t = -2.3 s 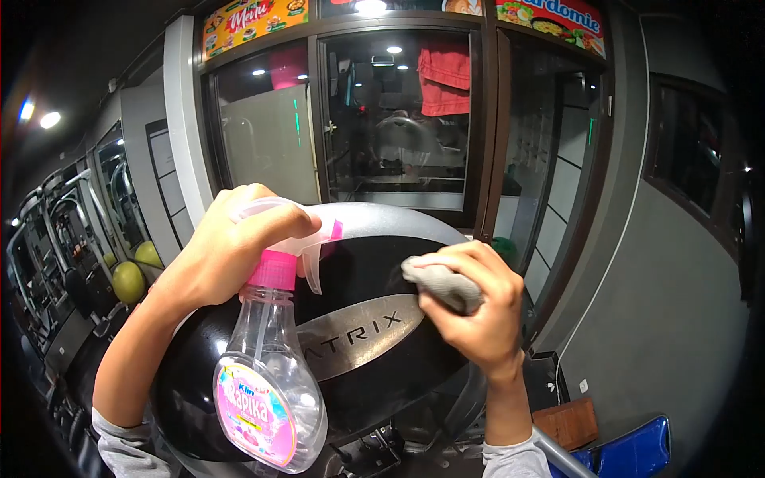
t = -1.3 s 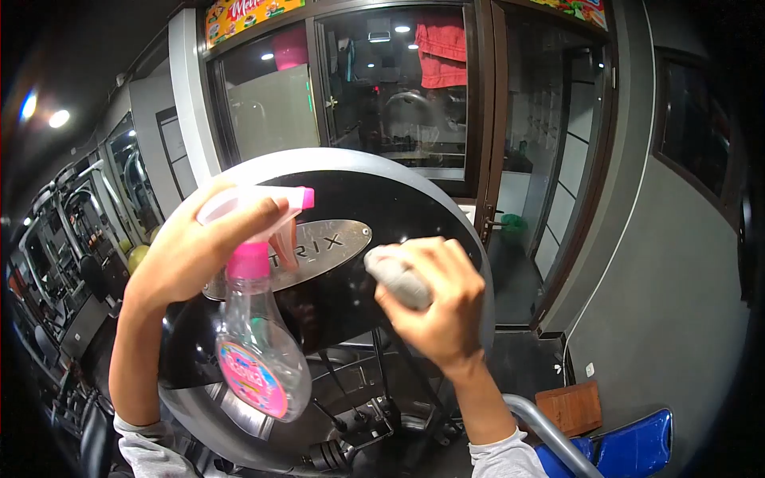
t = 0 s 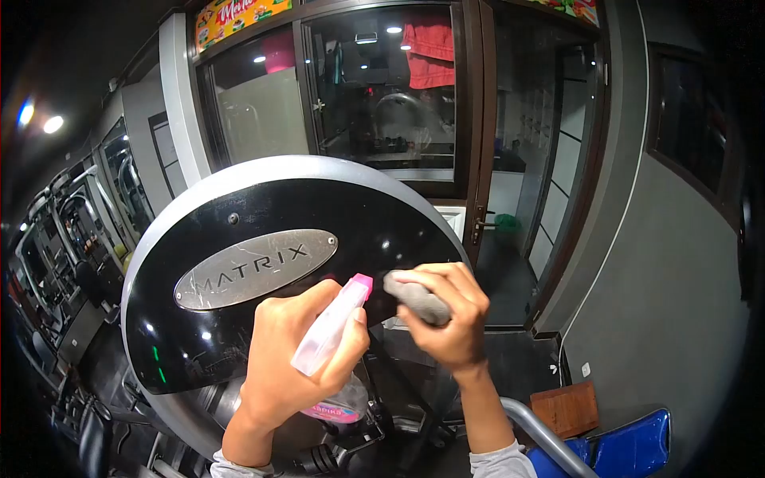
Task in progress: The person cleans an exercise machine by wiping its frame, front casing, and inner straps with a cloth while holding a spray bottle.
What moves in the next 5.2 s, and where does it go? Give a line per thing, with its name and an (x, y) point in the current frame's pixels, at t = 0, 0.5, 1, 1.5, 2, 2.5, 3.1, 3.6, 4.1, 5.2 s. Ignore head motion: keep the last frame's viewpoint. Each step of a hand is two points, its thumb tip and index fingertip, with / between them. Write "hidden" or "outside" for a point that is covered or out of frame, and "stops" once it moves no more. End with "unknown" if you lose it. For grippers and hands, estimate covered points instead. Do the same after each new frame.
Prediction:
clear spray bottle with pink nozzle: (333, 353) (348, 352) (354, 353) (354, 358) (351, 354) (357, 346) (359, 344) (358, 353) (369, 350) (443, 334)
gray cleaning cloth: (417, 298) (453, 286) (429, 267) (406, 220) (370, 155) (416, 177) (432, 227) (440, 273) (472, 278) (469, 250)
left hand: (360, 315)/(343, 327) (376, 312)/(353, 328) (376, 329)/(357, 330) (385, 327)/(359, 332) (379, 325)/(354, 337) (382, 323)/(360, 331) (379, 323)/(363, 327) (380, 330)/(361, 332) (379, 320)/(368, 324) (451, 317)/(442, 319)
right hand: (405, 302)/(403, 274) (440, 282)/(445, 262) (418, 272)/(411, 247) (397, 221)/(391, 201) (357, 157)/(359, 148) (404, 173)/(405, 166) (420, 228)/(426, 211) (425, 272)/(432, 250) (465, 270)/(470, 257) (461, 236)/(459, 242)

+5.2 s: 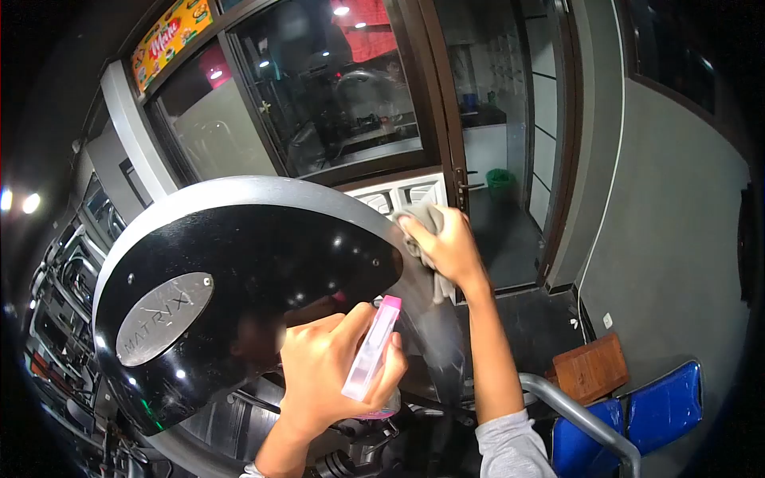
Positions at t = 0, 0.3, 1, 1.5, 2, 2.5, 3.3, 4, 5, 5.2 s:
clear spray bottle with pink nozzle: (372, 361) (375, 368) (381, 375) (373, 392) (366, 405) (369, 412) (370, 419) (391, 414) (402, 404) (404, 406)
gray cleaning cloth: (421, 233) (424, 237) (442, 272) (438, 329) (434, 351) (430, 332) (467, 355) (476, 357) (462, 340) (459, 374)
left hand: (381, 337)/(369, 342) (392, 351)/(374, 348) (394, 361)/(381, 347) (390, 377)/(388, 372) (379, 392)/(378, 384) (380, 383)/(386, 384) (372, 396)/(383, 391) (402, 398)/(406, 399) (413, 390)/(412, 391) (410, 391)/(411, 391)
right hand: (404, 219)/(407, 225) (409, 226)/(408, 230) (429, 266)/(432, 253) (425, 331)/(425, 314) (426, 351)/(420, 343) (416, 332)/(409, 325) (458, 356)/(463, 342) (469, 329)/(468, 323) (450, 340)/(459, 325) (445, 378)/(450, 367)

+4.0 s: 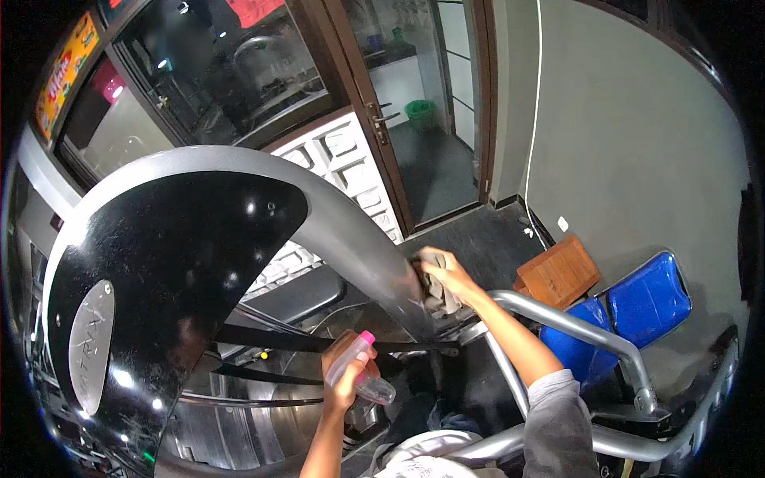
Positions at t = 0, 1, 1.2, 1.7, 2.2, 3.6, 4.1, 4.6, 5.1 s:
clear spray bottle with pink nozzle: (361, 374) (369, 359) (373, 360) (381, 369) (370, 384) (392, 375) (395, 372) (389, 378) (383, 378)
gray cleaning cloth: (434, 287) (409, 271) (421, 309) (394, 306) (401, 311) (431, 294) (435, 321) (432, 309) (422, 299)
left hand: (365, 353)/(371, 352) (375, 341)/(376, 341) (373, 342)/(376, 342) (380, 350)/(383, 350) (364, 368)/(370, 366) (395, 361)/(399, 362) (402, 358)/(405, 360) (392, 363)/(396, 363) (386, 367)/(391, 365)
right hand: (418, 260)/(415, 254) (395, 275)/(400, 255) (408, 317)/(408, 304) (386, 310)/(378, 303) (392, 324)/(377, 317) (420, 281)/(414, 274) (431, 305)/(429, 297) (438, 299)/(427, 287) (419, 311)/(422, 287)

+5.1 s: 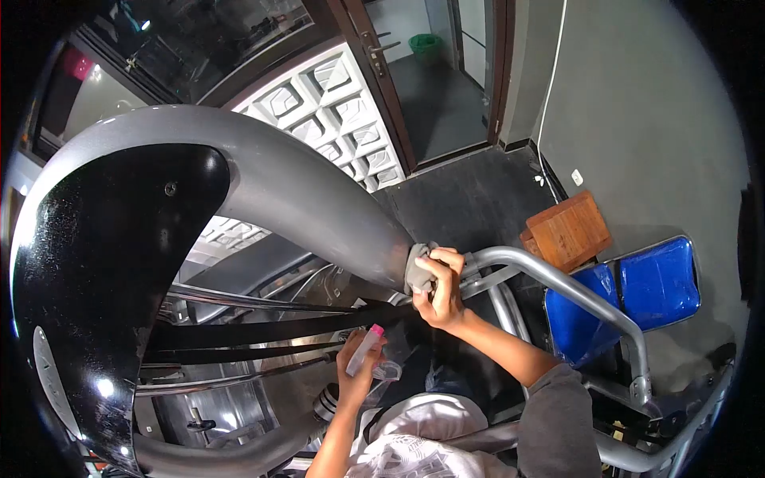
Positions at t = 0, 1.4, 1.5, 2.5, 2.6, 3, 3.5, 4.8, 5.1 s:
clear spray bottle with pink nozzle: (372, 356) (372, 360) (374, 358) (398, 346) (399, 345) (397, 344) (390, 347) (230, 421) (213, 413)
gray cleaning cloth: (418, 270) (399, 299) (408, 298) (435, 291) (435, 292) (435, 297) (427, 311) (273, 336) (268, 337)
left hand: (375, 345)/(382, 340) (376, 345)/(382, 342) (378, 343)/(382, 341) (404, 334)/(405, 333) (407, 333)/(407, 332) (402, 333)/(403, 332) (394, 341)/(394, 336) (219, 402)/(230, 397) (213, 394)/(207, 388)
right hand: (414, 284)/(419, 256) (413, 301)/(391, 303) (419, 304)/(403, 302) (434, 270)/(434, 257) (435, 270)/(434, 256) (438, 274)/(437, 263) (433, 287)/(439, 281) (237, 334)/(234, 308) (235, 349)/(242, 321)

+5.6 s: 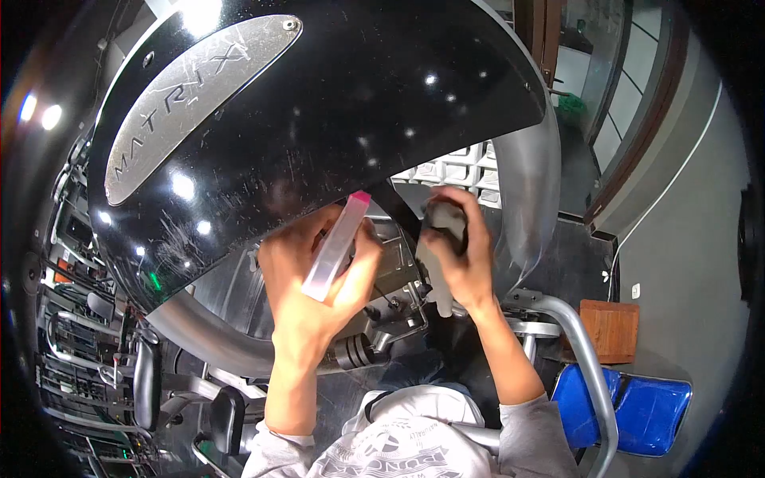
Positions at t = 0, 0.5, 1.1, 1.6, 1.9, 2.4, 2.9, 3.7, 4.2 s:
clear spray bottle with pink nozzle: (337, 249) (320, 256) (337, 274) (366, 288) (369, 293) (383, 291) (395, 310) (415, 304) (429, 302)
gray cleaning cloth: (441, 239) (393, 207) (403, 214) (422, 245) (415, 248) (422, 248) (454, 300) (455, 298) (470, 316)
left hand: (362, 227)/(349, 221) (332, 240)/(346, 217) (347, 255)/(355, 250) (371, 265)/(374, 268) (374, 271)/(375, 273) (396, 264)/(393, 271) (407, 289)/(404, 294) (436, 289)/(424, 285) (446, 290)/(443, 279)
right hand: (424, 226)/(440, 192) (377, 198)/(370, 167) (393, 214)/(385, 175) (416, 251)/(411, 220) (409, 262)/(407, 232) (419, 256)/(415, 228) (451, 302)/(449, 280) (454, 300)/(456, 281) (469, 316)/(472, 301)

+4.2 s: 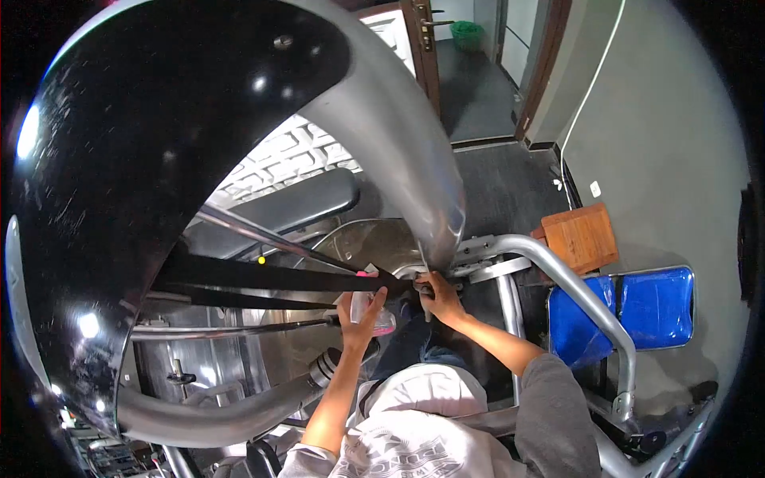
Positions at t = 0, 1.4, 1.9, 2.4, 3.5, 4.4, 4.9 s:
clear spray bottle with pink nozzle: (369, 306) (398, 304) (398, 308) (403, 307) (402, 314) (417, 304) (398, 304)
gray cleaning cloth: (424, 293) (437, 290) (442, 292) (450, 285) (438, 303) (448, 309) (432, 306)
left hand: (381, 287)/(374, 276) (415, 289)/(409, 282) (409, 294)/(404, 287) (409, 292)/(407, 286) (405, 299)/(400, 287) (429, 285)/(429, 276) (409, 289)/(406, 278)
right hand: (424, 292)/(420, 277) (438, 295)/(437, 279) (444, 290)/(443, 279) (448, 283)/(451, 275) (452, 294)/(446, 287) (458, 287)/(442, 285) (443, 284)/(423, 283)

